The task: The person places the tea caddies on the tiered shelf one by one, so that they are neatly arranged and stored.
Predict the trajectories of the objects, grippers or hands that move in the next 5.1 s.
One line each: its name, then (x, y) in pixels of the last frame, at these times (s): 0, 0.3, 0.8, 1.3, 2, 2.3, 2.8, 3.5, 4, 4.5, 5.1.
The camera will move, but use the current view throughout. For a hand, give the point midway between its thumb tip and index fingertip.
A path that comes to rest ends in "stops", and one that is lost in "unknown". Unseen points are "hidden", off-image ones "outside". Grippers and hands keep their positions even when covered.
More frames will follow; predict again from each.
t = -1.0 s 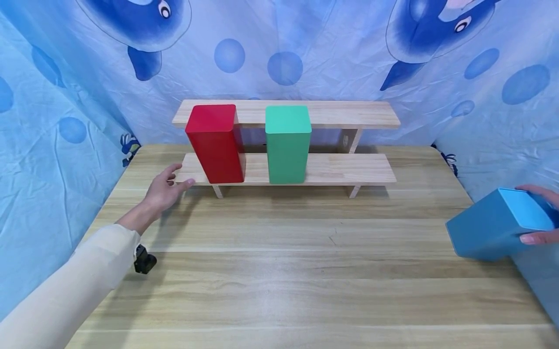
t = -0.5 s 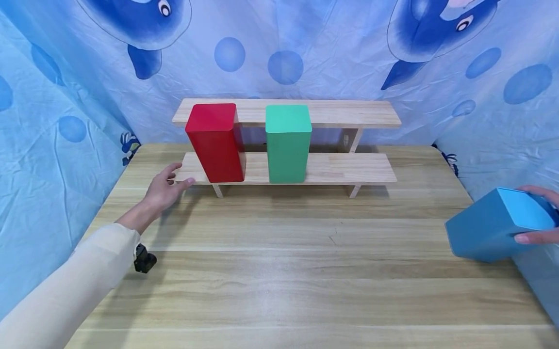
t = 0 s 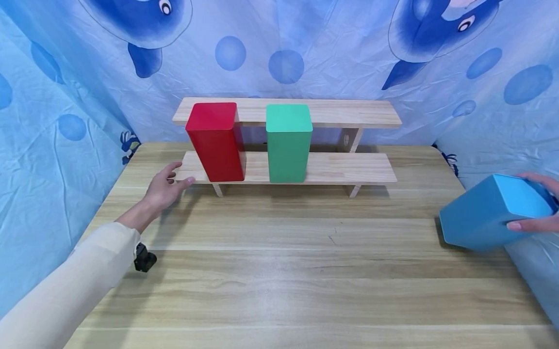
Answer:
blue tea caddy: hidden (481, 203) (464, 196) (449, 188) (429, 167) (418, 159) (398, 149) (372, 140) (358, 140) (354, 142) (351, 142)

